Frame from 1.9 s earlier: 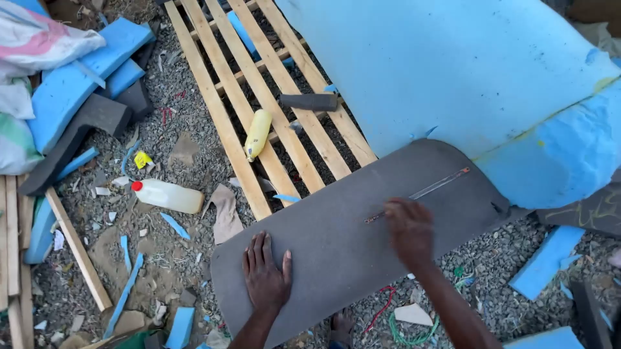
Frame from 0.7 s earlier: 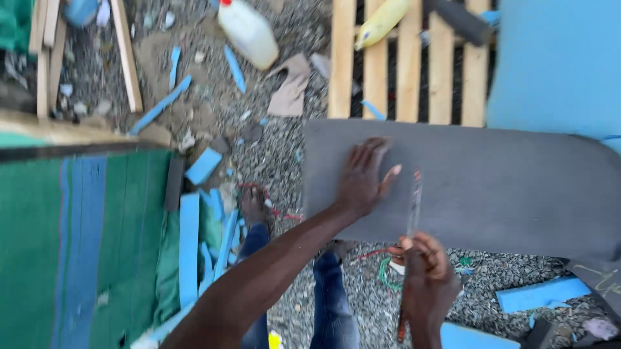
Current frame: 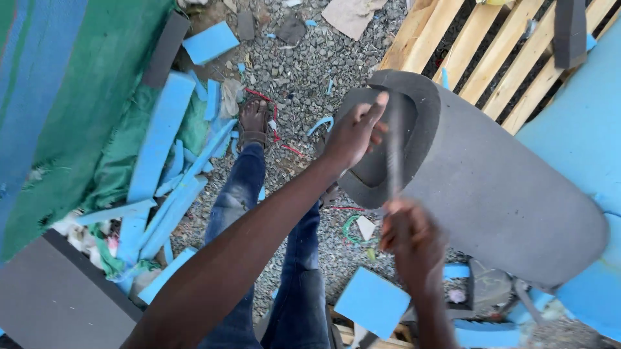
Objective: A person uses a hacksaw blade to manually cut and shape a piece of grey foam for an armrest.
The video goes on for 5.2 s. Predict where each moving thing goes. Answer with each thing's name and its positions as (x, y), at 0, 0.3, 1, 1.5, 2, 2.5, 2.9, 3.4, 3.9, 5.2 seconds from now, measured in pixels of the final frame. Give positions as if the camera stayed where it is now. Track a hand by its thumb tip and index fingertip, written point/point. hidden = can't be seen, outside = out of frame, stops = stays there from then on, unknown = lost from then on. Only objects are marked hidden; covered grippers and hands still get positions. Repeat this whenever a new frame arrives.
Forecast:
hacksaw blade: (395, 174) (410, 99) (434, 127) (449, 97) (406, 91) (412, 130) (425, 130) (447, 137) (442, 152) (416, 211)
long grey foam strip: (400, 184) (393, 181) (394, 186) (373, 193) (373, 193) (382, 193) (382, 194) (381, 194) (376, 201) (383, 191)
left hand: (386, 101)/(384, 124) (420, 126)/(409, 145) (398, 140)/(412, 137) (412, 106)/(407, 104) (390, 92)/(397, 93) (420, 134)/(416, 137) (412, 135)/(416, 136) (414, 134)/(411, 134) (420, 133)/(416, 135) (408, 155)/(411, 152)
right hand: (398, 209)/(385, 210) (437, 120)/(436, 109) (474, 127)/(459, 117) (516, 61)/(489, 88) (452, 104)/(456, 109) (442, 124)/(421, 118) (457, 126)/(432, 122) (484, 136)/(464, 126) (472, 151)/(457, 151) (440, 248)/(441, 235)

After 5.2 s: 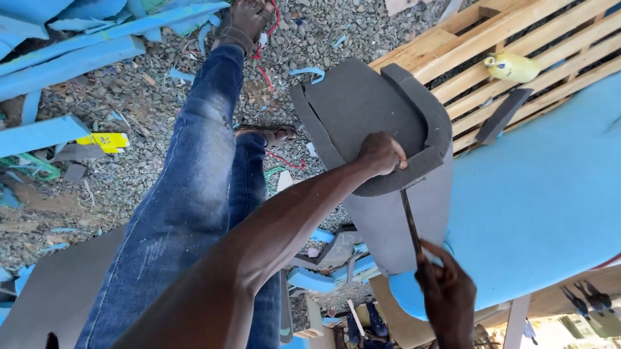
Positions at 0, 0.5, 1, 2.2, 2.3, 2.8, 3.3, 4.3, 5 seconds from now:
hacksaw blade: (410, 221) (379, 228) (356, 225) (369, 197) (357, 205) (348, 208) (332, 213) (329, 203) (346, 175)
long grey foam strip: (378, 186) (375, 185) (383, 167) (394, 165) (388, 161) (378, 165) (379, 156) (368, 146) (355, 149)
left hand: (402, 163)/(405, 161) (399, 157)/(400, 153) (393, 144)/(390, 138) (361, 181)/(359, 171) (360, 179)/(358, 169) (360, 175)/(359, 155) (356, 173)/(355, 154) (354, 166)/(348, 150) (343, 155)/(341, 142)
right hand: (419, 258)/(419, 247) (380, 263)/(382, 254) (340, 267)/(348, 257) (360, 211)/(356, 210) (335, 225)/(332, 230) (306, 240)/(289, 249) (278, 255)/(267, 253) (291, 232)/(280, 244) (309, 204)/(293, 224)

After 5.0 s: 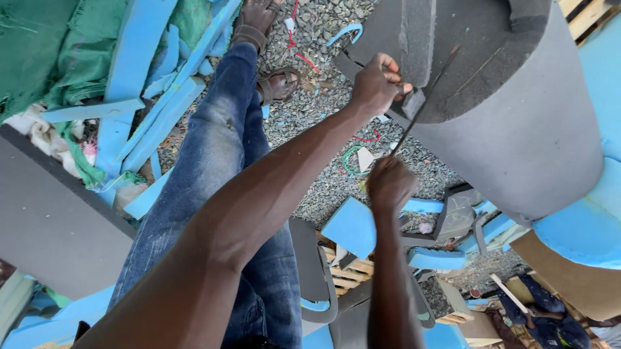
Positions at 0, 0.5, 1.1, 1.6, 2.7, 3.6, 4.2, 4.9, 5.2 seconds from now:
hacksaw blade: (420, 109) (405, 113) (414, 87) (379, 131) (382, 106) (364, 113) (375, 82) (363, 86) (372, 66)
long grey foam strip: (415, 66) (397, 61) (399, 82) (391, 77) (352, 64) (342, 49) (334, 48) (317, 33) (314, 25)
left hand: (407, 86)/(398, 73) (389, 74)/(378, 61) (393, 122)/(380, 105) (388, 88)/(381, 87) (355, 69)/(346, 63) (341, 44)/(333, 47) (330, 36)/(315, 42) (314, 19)/(303, 19) (309, 12)/(299, 1)
right hand: (389, 156)/(379, 182) (380, 158)/(366, 177) (382, 137)/(372, 147) (349, 173)/(337, 182) (358, 141)/(345, 158) (335, 145)/(321, 163) (353, 111)/(338, 132) (325, 129)/(331, 139) (338, 116)/(342, 122)

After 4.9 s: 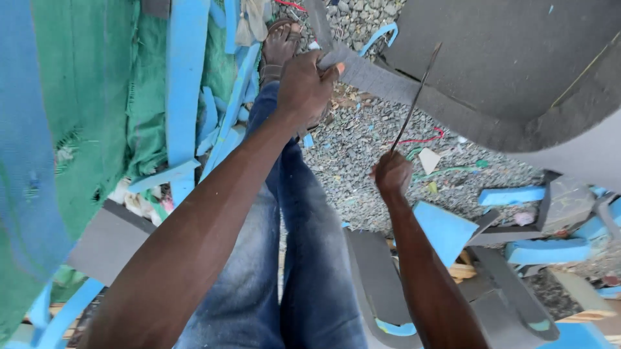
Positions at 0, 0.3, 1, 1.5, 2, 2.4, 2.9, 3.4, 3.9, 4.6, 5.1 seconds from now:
hacksaw blade: (413, 105) (420, 76) (403, 94) (398, 95) (388, 96) (401, 72) (493, 88) (597, 1) outside outside outside
long grey foam strip: (347, 64) (350, 64) (336, 65) (329, 54) (320, 44) (300, 33) stops
left hand: (340, 67)/(328, 69) (332, 60)/(319, 50) (308, 59)/(302, 48) (296, 45)/(284, 26) (281, 34)/(276, 10) (272, 40)/(241, 7) (373, 135)/(375, 134) (400, 90)/(409, 94) (432, 70)/(418, 64) (379, 73)/(381, 66) (387, 60)/(384, 54)
right hand: (377, 160)/(386, 172) (389, 141)/(395, 147) (376, 151)/(379, 165) (371, 148)/(369, 162) (366, 147)/(365, 156) (384, 108)/(374, 119) (471, 147)/(453, 147) outside outside outside outside

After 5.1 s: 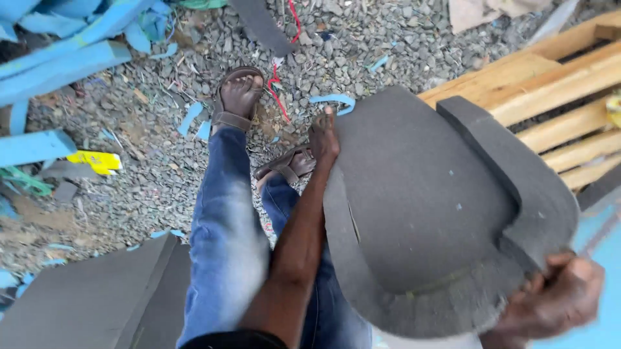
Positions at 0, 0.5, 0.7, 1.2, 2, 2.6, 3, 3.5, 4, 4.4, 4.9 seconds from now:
hacksaw blade: (602, 231) outside outside outside outside (438, 250) (434, 258) (439, 270) (428, 276) (421, 271) (413, 268)
left hand: (323, 121)/(324, 113) (357, 139)/(323, 157) (349, 137)/(326, 150) (374, 224)/(355, 207) (431, 267)/(401, 236) (418, 284)/(411, 285) (407, 283)/(410, 292) (412, 279)/(409, 286) (406, 272)/(406, 277) (400, 267)/(405, 272) (399, 261)/(404, 266)
right hand: (573, 265)/(548, 266) (602, 273)/(547, 270) (615, 281)/(557, 275) outside/(590, 295) outside/(601, 309) (448, 344)/(422, 346) outside outside outside outside outside

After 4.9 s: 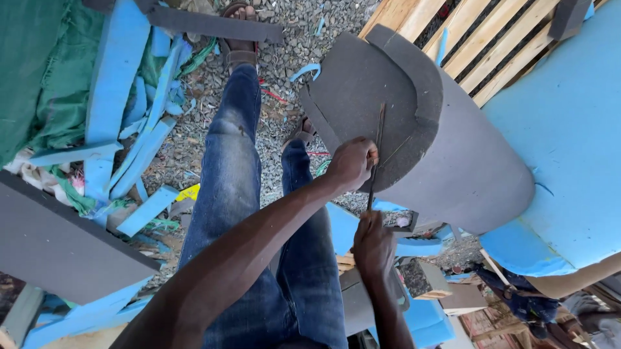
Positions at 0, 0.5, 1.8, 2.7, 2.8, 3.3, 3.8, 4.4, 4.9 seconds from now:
hacksaw blade: (376, 163) (366, 187) (447, 219) (489, 138) (477, 137) (448, 120) (430, 113) (398, 128) (402, 114)
left hand: (371, 163)/(373, 164) (350, 141)/(349, 141) (354, 164)/(371, 128) (306, 40)/outside (321, 60)/outside (405, 82)/(413, 76) (431, 126)/(447, 116) (419, 121)/(415, 116) (418, 120)/(419, 117)
right hand: (365, 221)/(362, 227) (356, 237)/(350, 235) (411, 267)/(395, 255) (424, 187)/(408, 175) (411, 178)/(401, 169) (387, 154)/(382, 144) (376, 133)/(370, 124) (362, 134)/(361, 124) (354, 121)/(354, 113)

